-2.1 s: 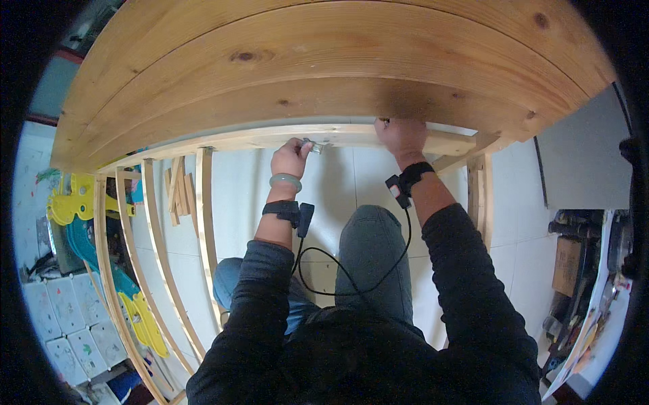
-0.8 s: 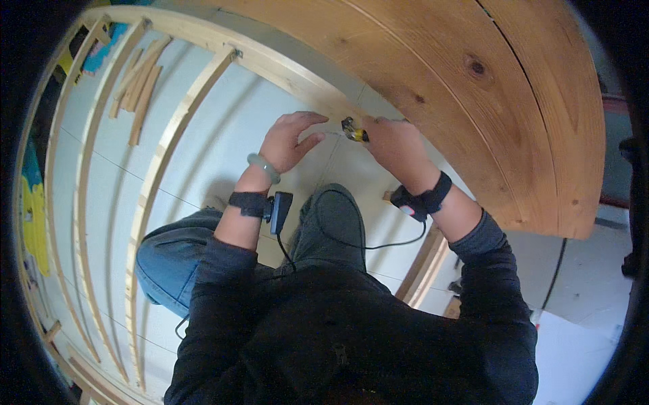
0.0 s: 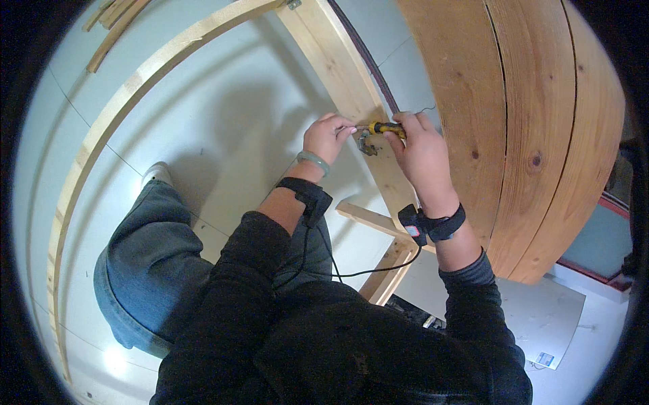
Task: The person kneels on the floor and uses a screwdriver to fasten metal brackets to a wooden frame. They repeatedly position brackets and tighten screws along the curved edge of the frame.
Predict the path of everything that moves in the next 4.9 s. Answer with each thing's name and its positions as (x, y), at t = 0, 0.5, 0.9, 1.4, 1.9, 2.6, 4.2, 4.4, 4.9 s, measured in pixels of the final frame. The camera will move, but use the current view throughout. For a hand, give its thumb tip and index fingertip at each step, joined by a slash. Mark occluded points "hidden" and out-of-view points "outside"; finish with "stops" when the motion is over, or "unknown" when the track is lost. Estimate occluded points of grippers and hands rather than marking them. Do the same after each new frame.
yellow and black screwdriver: (376, 128) (363, 111) (340, 102) (371, 122) (369, 126) (377, 135) (378, 143) (378, 144) (393, 144)
left hand: (351, 130)/(348, 125) (355, 143)/(354, 138) (353, 148)/(354, 140) (371, 144)/(358, 139) (370, 146)/(357, 142) (370, 149)/(359, 141) (378, 150)/(368, 144) (381, 151)/(371, 145) (386, 151)/(376, 145)
right hand: (393, 134)/(398, 119) (387, 112)/(400, 104) (336, 88)/(330, 76) (370, 101)/(376, 94) (372, 94)/(381, 94) (389, 116)/(398, 117) (391, 132)/(393, 124) (384, 138)/(388, 133) (402, 147)/(413, 140)

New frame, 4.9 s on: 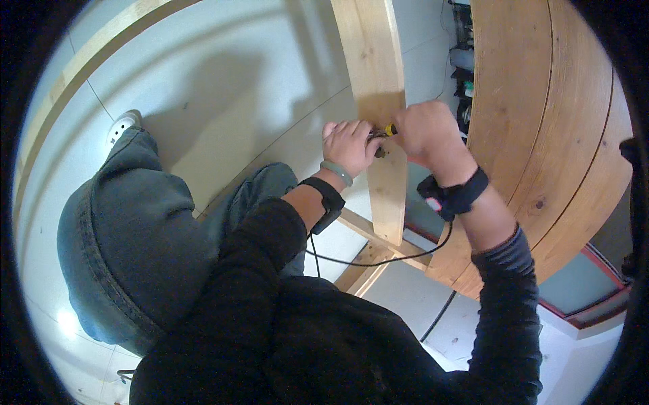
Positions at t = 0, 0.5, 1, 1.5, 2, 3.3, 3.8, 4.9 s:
yellow and black screwdriver: (389, 131) (389, 135) (378, 134) (352, 185) (368, 154) (364, 122) (364, 129) (367, 137)
left hand: (378, 138)/(368, 130) (373, 140)/(367, 122) (358, 137)/(355, 125) (294, 96)/(288, 91) (319, 106)/(318, 105) (350, 135)/(336, 128) (348, 137)/(337, 128) (349, 133)/(347, 117)
right hand: (399, 135)/(412, 131) (404, 143)/(409, 147) (378, 157)/(388, 152) (347, 191)/(345, 200) (365, 171)/(376, 161) (374, 127)/(387, 128) (372, 137)/(383, 138) (374, 151)/(385, 147)

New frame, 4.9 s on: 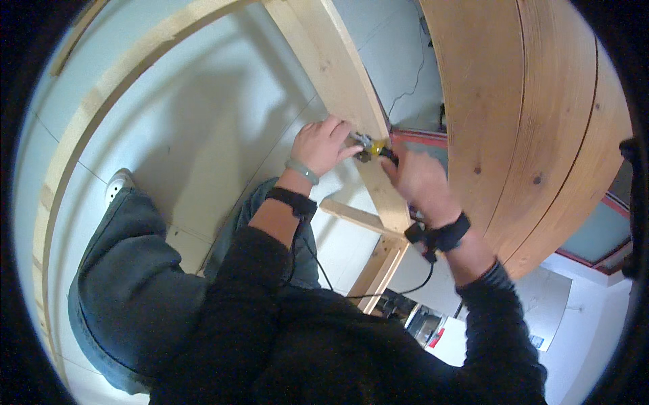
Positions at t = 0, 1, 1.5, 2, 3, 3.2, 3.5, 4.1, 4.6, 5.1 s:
yellow and black screwdriver: (375, 148) (437, 156) (321, 205) (320, 158) (353, 161) (371, 183) (332, 186) (342, 190) (315, 173) (323, 173)
small metal screw: hidden (390, 72) hidden hidden (242, 147) (285, 149) hidden hidden hidden hidden
left hand: (355, 145)/(350, 129) (382, 88)/(376, 90) (274, 92)/(272, 68) (338, 121)/(336, 100) (252, 157)/(254, 135) (293, 160)/(294, 147) (304, 170)/(311, 145) (332, 161)/(330, 158) (337, 161)/(334, 150) (338, 166)/(337, 153)
right hand: (385, 163)/(395, 155) (459, 167)/(465, 158) (319, 215)/(312, 224) (311, 160)/(293, 161) (354, 163)/(365, 157) (356, 180)/(359, 176) (338, 200)/(346, 180) (354, 215)/(354, 204) (316, 173)/(301, 167) (320, 178)/(304, 170)

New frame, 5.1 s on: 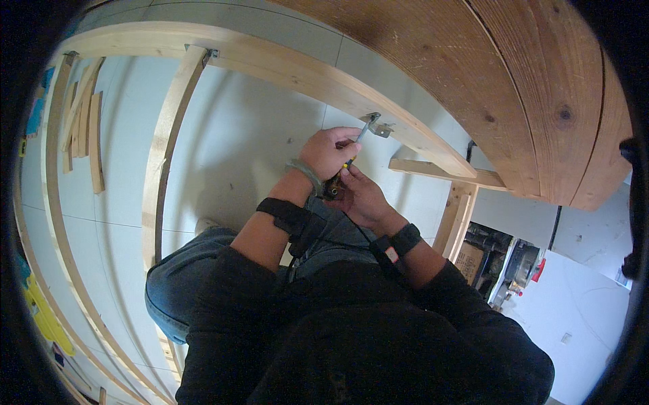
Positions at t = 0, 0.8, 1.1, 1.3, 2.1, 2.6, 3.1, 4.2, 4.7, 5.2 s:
yellow and black screwdriver: (348, 160) (353, 162) (353, 154) (354, 154) (356, 155) (359, 148) hidden hidden hidden hidden
left hand: (358, 148)/(356, 134) (362, 151)/(360, 133) (364, 158)/(357, 139) (362, 162)/(349, 149) (361, 165)/(356, 148) (364, 165)/(360, 145) (357, 149)/(350, 127) (365, 156)/(358, 129) (364, 156)/(356, 139) (366, 155)/(356, 138)
right hand: (345, 168)/(330, 164) (349, 170)/(337, 168) (350, 169)/(338, 167) (345, 166)/(339, 161) (352, 176)/(338, 180) (316, 162)/(305, 160) (300, 161)/(292, 159) (344, 166)/(336, 161) stops

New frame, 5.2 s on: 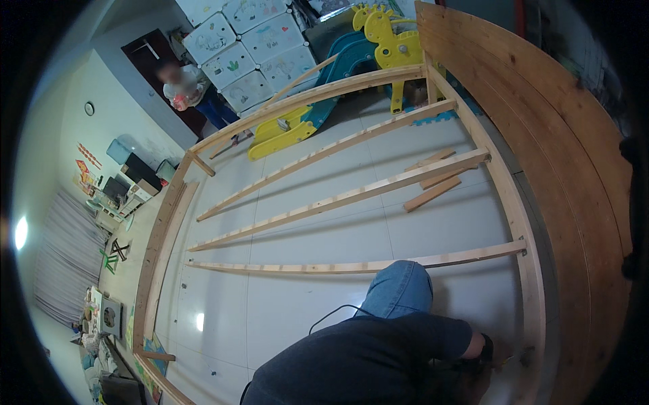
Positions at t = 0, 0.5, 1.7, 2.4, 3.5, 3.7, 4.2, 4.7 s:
yellow and black screwdriver: hidden hidden (500, 362) (483, 373) (507, 390) (505, 388) (512, 373) (517, 370)
metal bracket: (527, 356) (527, 356) (527, 356) (527, 356) (527, 345) (529, 341) (535, 336) (535, 336)
left hand: (496, 370)/(503, 360) (504, 370)/(523, 352) (521, 346)/(517, 350) (509, 347)/(505, 351) (518, 350)/(514, 352) (522, 340)/(519, 338) (527, 337)/(532, 333) (524, 334)/(531, 333)
right hand: (482, 364)/(483, 359) (484, 366)/(485, 361) (498, 370)/(487, 364) (483, 378)/(471, 379) (499, 391)/(499, 393) (501, 391)/(497, 392) (510, 383)/(501, 375) (515, 383)/(507, 371)

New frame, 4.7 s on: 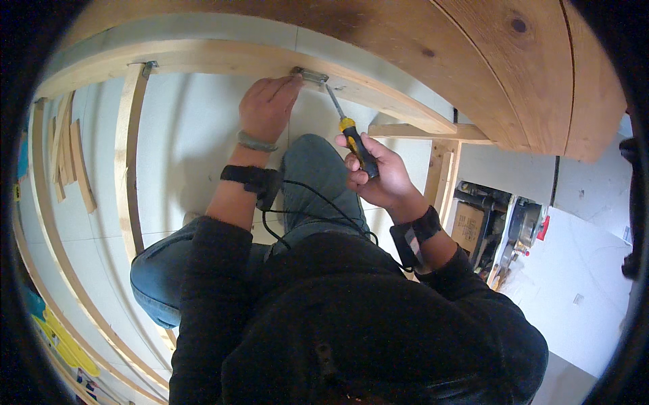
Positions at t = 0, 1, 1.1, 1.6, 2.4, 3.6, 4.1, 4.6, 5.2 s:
yellow and black screwdriver: (347, 124) (348, 117) (351, 116) (336, 118) (332, 115) (327, 115) (323, 117) (331, 114) (315, 116)
left hand: (294, 89)/(299, 79) (298, 88)/(297, 80) (299, 88)/(297, 79) (299, 86)/(297, 80) (330, 106)/(324, 113) (327, 109)/(336, 111) (308, 92)/(305, 90) (335, 115)/(320, 112) (299, 87)/(292, 74)
right hand: (367, 134)/(339, 139) (368, 126)/(340, 129) (371, 119)/(346, 132) (354, 126)/(326, 126) (329, 123)/(328, 129) (324, 131)/(334, 129) (340, 128)/(312, 127) (326, 139)/(338, 134) (319, 131)/(300, 125)

